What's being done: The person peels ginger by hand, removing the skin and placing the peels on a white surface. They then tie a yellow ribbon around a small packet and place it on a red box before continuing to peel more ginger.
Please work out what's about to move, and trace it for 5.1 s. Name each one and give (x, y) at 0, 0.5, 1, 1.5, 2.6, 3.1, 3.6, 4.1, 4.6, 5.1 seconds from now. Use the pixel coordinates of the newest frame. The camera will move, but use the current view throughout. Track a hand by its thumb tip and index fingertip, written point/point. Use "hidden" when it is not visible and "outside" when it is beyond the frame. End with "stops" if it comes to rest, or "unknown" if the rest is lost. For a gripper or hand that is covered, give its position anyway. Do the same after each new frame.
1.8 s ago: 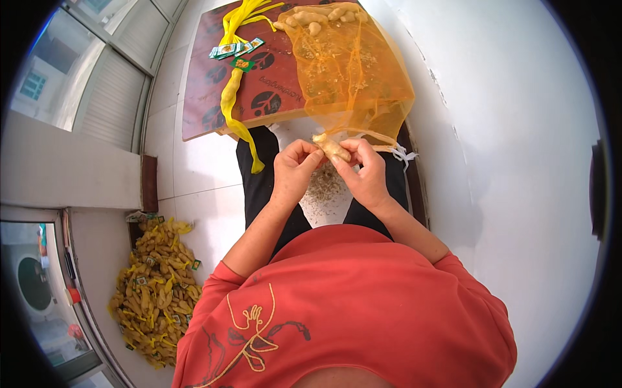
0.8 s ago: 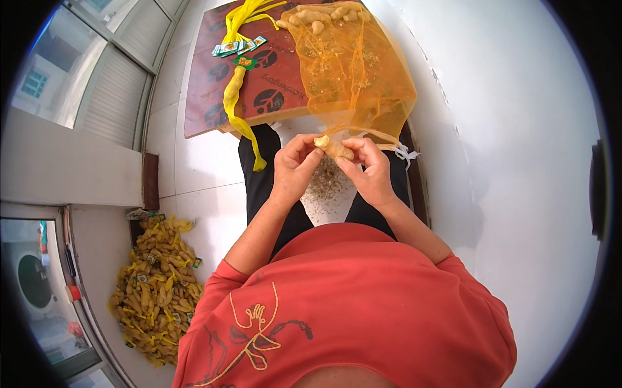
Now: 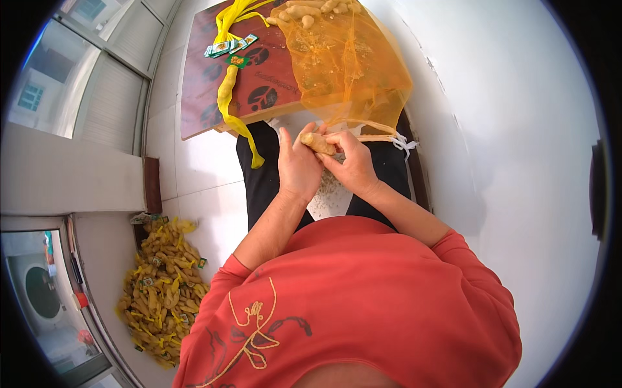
left hand: (272, 131)/(310, 125) (304, 137)/(313, 129) (305, 139)/(308, 131) (305, 142)/(307, 133) (309, 145)/(306, 144) (307, 145)/(308, 136) (308, 145)/(308, 136) (302, 143)/(303, 139) (303, 150)/(310, 143) (302, 146)/(307, 145)
right hand: (327, 149)/(335, 136) (340, 134)/(332, 137) (330, 144)/(330, 135) (326, 150)/(332, 134) (328, 149)/(335, 134) (327, 150)/(332, 136) (329, 145)/(332, 139) (325, 148)/(330, 143) (326, 150)/(330, 141) (325, 154)/(332, 141)

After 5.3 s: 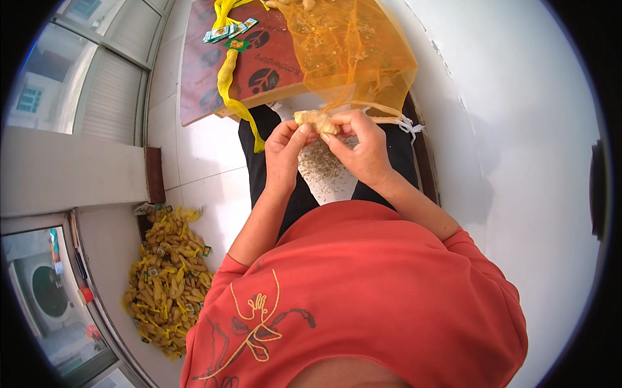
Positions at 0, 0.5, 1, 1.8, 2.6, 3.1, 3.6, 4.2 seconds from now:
piece of ginger root: (317, 121) (318, 123) (314, 123) (321, 143) (319, 143) stops
left hand: (304, 126)/(309, 126) (301, 126)/(305, 124) (308, 130)/(311, 123) (310, 140)/(320, 134) (312, 143)/(319, 133) (321, 150)/(323, 130) (314, 151)/(320, 134) (307, 148)/(322, 133)

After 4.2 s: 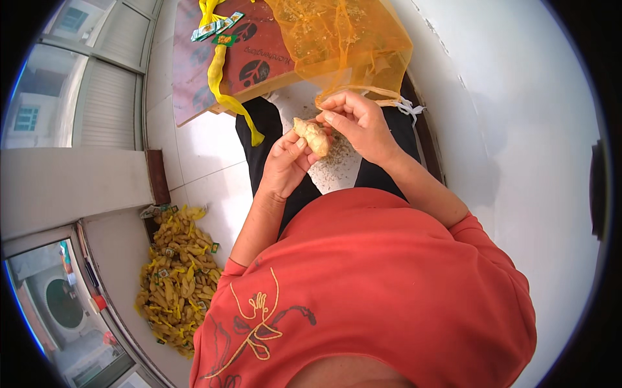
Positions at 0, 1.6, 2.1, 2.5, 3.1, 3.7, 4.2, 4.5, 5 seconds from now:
piece of ginger root: (313, 136) (295, 125) (296, 126) (299, 129) (301, 130) (302, 132) (296, 128) stops
left hand: (302, 138)/(317, 121) (292, 130)/(289, 121) (299, 132)/(293, 123) (292, 129)/(296, 122) (294, 130)/(299, 125) (295, 130)/(302, 127) (290, 130)/(292, 124) stops
right hand: (329, 115)/(325, 109) (321, 135)/(324, 125) (323, 134)/(324, 128) (325, 130)/(322, 118) (322, 128)/(320, 119) (324, 122)/(324, 119) (328, 124)/(330, 114) (318, 132)/(324, 122) (320, 136)/(323, 124)

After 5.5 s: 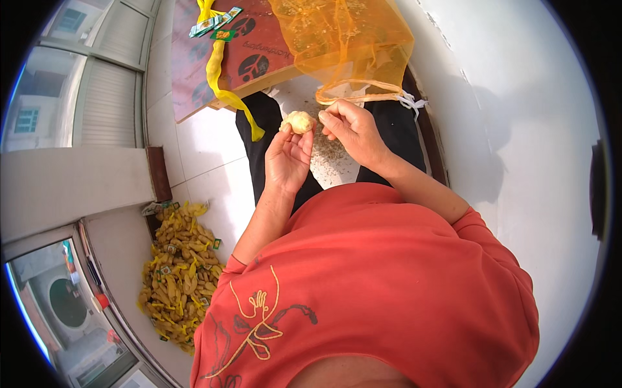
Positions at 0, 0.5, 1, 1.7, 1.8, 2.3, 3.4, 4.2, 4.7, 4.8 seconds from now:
piece of ginger root: (297, 122) (297, 123) (296, 124) (302, 125) (300, 125) (301, 126) (303, 126) (306, 125) stops
left hand: (286, 125)/(294, 117) (283, 125)/(296, 120) (285, 127)/(293, 119) (284, 127)/(299, 123) (284, 126)/(299, 124) (286, 127)/(301, 123) (303, 134)/(296, 116) stops
right hand: (321, 120)/(327, 122) (321, 124)/(324, 122) (322, 130)/(324, 125) (317, 131)/(322, 124) (317, 129)/(322, 123) (319, 129)/(321, 122) (320, 127)/(313, 119) (326, 136)/(322, 116) (329, 136)/(326, 118) (331, 135)/(328, 118)

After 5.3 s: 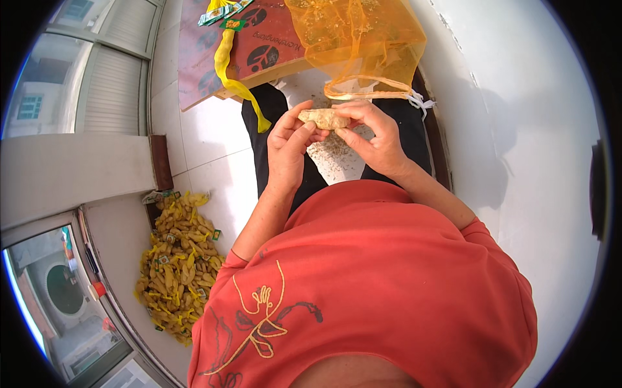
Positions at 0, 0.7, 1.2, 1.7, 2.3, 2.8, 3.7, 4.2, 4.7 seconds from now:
left hand: (306, 123)/(311, 104) (312, 125)/(312, 102) (311, 126)/(312, 103) (314, 126)/(309, 101) (310, 122)/(311, 103) (316, 129)/(317, 104) (318, 128)/(318, 104) (319, 127)/(323, 120) (317, 122)/(326, 124)
right hand: (343, 131)/(341, 112) (345, 131)/(343, 112) (344, 131)/(343, 112) (341, 131)/(341, 112) (344, 134)/(344, 115) (340, 133)/(340, 112) (342, 127)/(342, 116) (348, 116)/(344, 117) (347, 121)/(346, 115)

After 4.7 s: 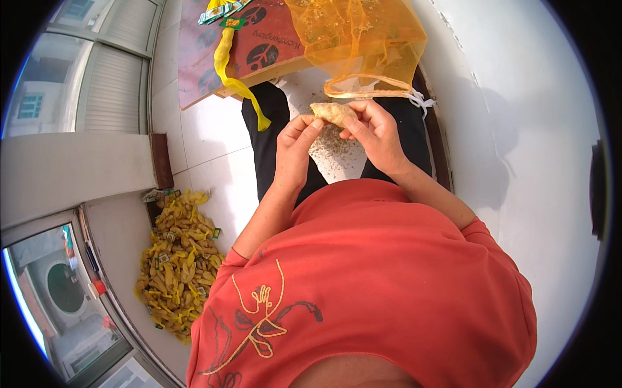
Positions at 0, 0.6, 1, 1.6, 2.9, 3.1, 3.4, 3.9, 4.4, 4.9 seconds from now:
piece of ginger root: (333, 113) (330, 115) (335, 108) (331, 114) (332, 113) (331, 115) (329, 118) (326, 118) stops
right hand: (346, 119)/(345, 113) (342, 126)/(344, 109) (349, 116)/(345, 106) (344, 123)/(343, 110) (343, 127)/(346, 109) (341, 129)/(345, 109) (339, 131)/(343, 111) (339, 125)/(340, 112) (336, 122)/(342, 118) (339, 118)/(344, 114)

